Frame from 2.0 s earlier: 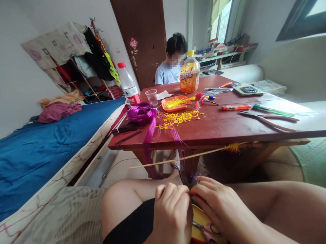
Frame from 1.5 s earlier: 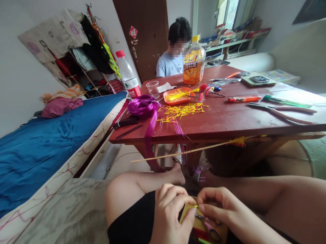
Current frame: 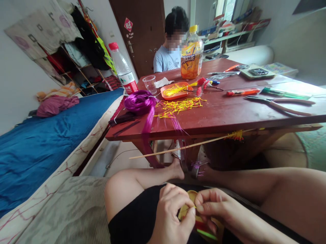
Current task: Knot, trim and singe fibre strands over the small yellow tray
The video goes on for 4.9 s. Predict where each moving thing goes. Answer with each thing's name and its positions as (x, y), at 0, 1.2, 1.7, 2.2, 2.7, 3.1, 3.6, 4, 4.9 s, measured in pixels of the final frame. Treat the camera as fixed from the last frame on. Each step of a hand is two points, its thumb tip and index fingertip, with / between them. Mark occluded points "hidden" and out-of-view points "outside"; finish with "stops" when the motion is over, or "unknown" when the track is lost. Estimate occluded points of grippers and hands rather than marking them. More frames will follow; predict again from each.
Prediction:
thin yellow fibre strand: (195, 208) (196, 201) (196, 199) (198, 196) (200, 193) (197, 189) (199, 195) (199, 195) (197, 188)
right hand: (190, 207)/(195, 213) (189, 204)/(196, 212) (190, 207)/(198, 214) (198, 200)/(199, 209) (200, 198)/(194, 199) (201, 189)/(194, 190) (201, 192)/(193, 196) (199, 197)/(196, 203) (194, 188)/(192, 193)

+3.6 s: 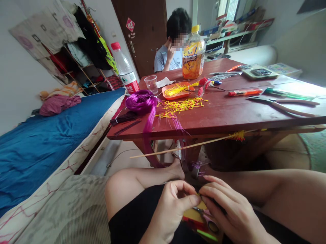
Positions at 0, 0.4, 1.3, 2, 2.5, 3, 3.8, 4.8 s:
thin yellow fibre strand: (199, 195) (199, 195) (197, 188) (197, 192) (196, 192) (197, 193) hidden hidden
left hand: (195, 196)/(189, 194) (204, 200)/(191, 195) (186, 186)/(195, 192) (192, 192)/(191, 190) (191, 191)/(189, 193) (189, 191)/(189, 194) (189, 189)/(189, 194) (182, 185)/(187, 194)
right hand: (201, 192)/(194, 196) (200, 197)/(196, 203) (195, 188)/(192, 193) (203, 202)/(191, 201) (204, 198)/(191, 197) (205, 196)/(192, 199) (201, 196)/(188, 199) (185, 190)/(188, 201)

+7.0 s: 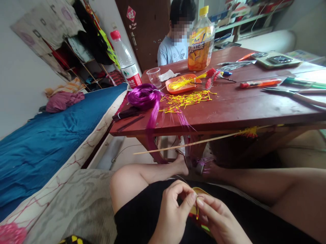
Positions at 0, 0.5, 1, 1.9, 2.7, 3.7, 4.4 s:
thin yellow fibre strand: (197, 208) (196, 206) (195, 197) (197, 197) (198, 198) (198, 204) (197, 201)
left hand: (190, 190)/(189, 200) (184, 189)/(187, 198) (183, 191)/(186, 199) (197, 203)/(196, 210) unknown
right hand: (191, 199)/(187, 206) (188, 196)/(188, 208) (189, 198)/(188, 209) (195, 196)/(193, 202) (199, 205)/(193, 204) (194, 206)/(195, 221) (194, 205)/(190, 209)

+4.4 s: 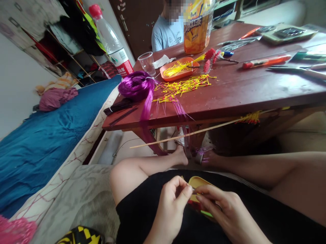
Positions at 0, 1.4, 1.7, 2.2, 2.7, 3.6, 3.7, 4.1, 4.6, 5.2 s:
thin yellow fibre strand: (195, 191) (203, 195) (201, 190) (202, 193) (201, 193) (197, 190) (199, 190) (199, 191) (201, 195) (203, 197)
left hand: (185, 182)/(181, 192) (182, 184)/(189, 196) (182, 181)/(184, 192) (186, 181)/(185, 193) (183, 181)/(187, 194) (188, 188)/(189, 201) (188, 188)/(189, 201) (189, 188)/(190, 201) (196, 191)/(194, 207) (190, 186)/(188, 203)
right hand: (192, 195)/(188, 199) (190, 192)/(192, 201) (190, 189)/(190, 197) (189, 190)/(191, 197) (188, 191)/(189, 197) (197, 189)/(203, 204) (197, 189)/(204, 204) (196, 187)/(203, 203) (197, 192)/(205, 208) (193, 197)/(189, 198)

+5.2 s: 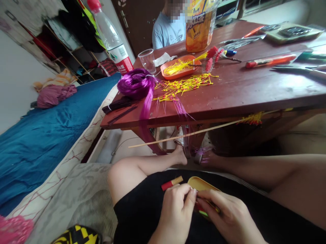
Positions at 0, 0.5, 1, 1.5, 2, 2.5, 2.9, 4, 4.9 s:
thin yellow fibre strand: (202, 199) (198, 197) (190, 188) (186, 192) (201, 202) (207, 216) (196, 196) (211, 191) (235, 198)
red and tan lighter: (172, 183) (172, 183) (172, 183) (172, 183) (172, 183) (172, 183) (172, 183) (172, 183) (193, 221)
slim bright green tool: (205, 213) (205, 213) (211, 213) (216, 212) (222, 211) (218, 219) (217, 207) (223, 221) (234, 234)
left hand: (189, 187)/(187, 205) (187, 187)/(191, 201) (179, 180)/(177, 189) (176, 184)/(176, 194) (193, 197)/(196, 206) (195, 202)/(200, 212) (186, 197)/(189, 203) (181, 193)/(183, 190) outside/(220, 226)
right hand: (192, 199)/(188, 199) (192, 199)/(191, 205) (201, 207)/(195, 212) (208, 209)/(196, 203) (199, 198)/(196, 201) (204, 202)/(195, 201) (207, 204)/(198, 192) (206, 195)/(200, 202) (227, 200)/(221, 216)

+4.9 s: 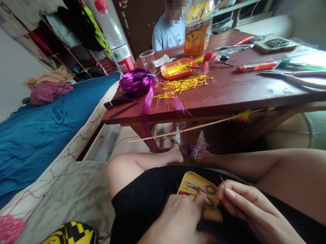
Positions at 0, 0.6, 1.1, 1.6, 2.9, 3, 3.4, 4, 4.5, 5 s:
thin yellow fibre strand: (223, 183) (221, 192) (215, 236) outside outside outside outside (260, 178) (275, 181) (244, 185)
red and tan lighter: (189, 207) outside hidden hidden outside outside outside (179, 193) (160, 175) (169, 178)
slim bright green tool: (221, 208) (227, 213) hidden hidden hidden hidden hidden hidden (282, 192) hidden
left hand: outside/(211, 210) outside outside unknown
right hand: (216, 184)/(212, 199) (213, 195)/(216, 216) (198, 231)/outside (200, 217)/(209, 233) (193, 227)/(203, 234) (194, 224)/(203, 232) (194, 216)/(203, 227) (243, 174)/(244, 184) (268, 166)/(278, 181) (238, 171)/(239, 181)

